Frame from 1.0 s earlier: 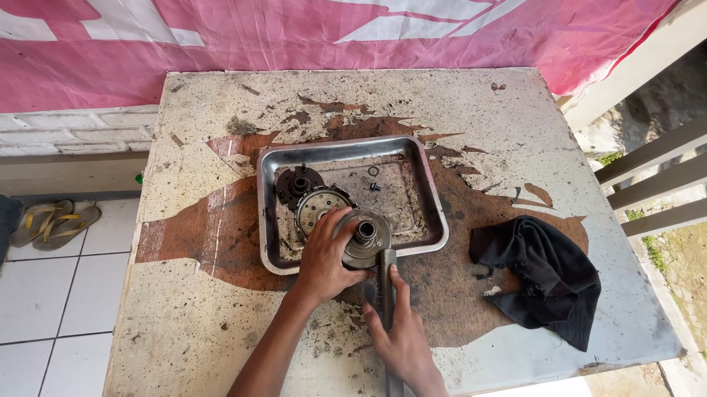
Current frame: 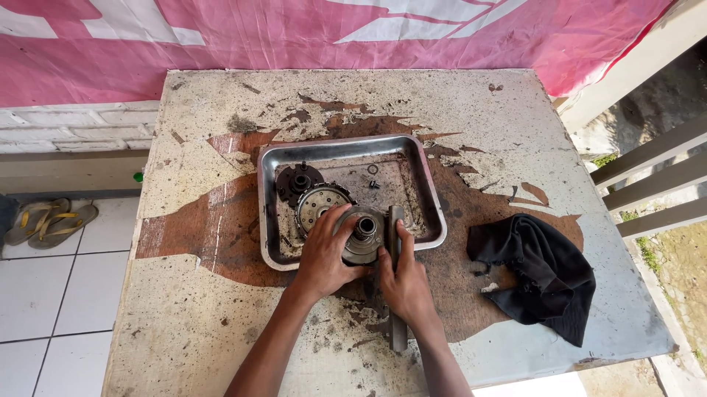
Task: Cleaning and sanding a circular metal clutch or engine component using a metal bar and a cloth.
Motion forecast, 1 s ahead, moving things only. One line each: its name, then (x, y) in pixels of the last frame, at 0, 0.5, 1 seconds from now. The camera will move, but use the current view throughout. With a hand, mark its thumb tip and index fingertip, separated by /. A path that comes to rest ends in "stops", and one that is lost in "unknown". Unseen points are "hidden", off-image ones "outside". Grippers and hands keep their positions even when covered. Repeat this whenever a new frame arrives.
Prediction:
long flat metal bar: (397, 278) (391, 310) (393, 309)
right hand: (385, 251)/(398, 226) (379, 281)/(396, 254) (380, 283)/(395, 256)

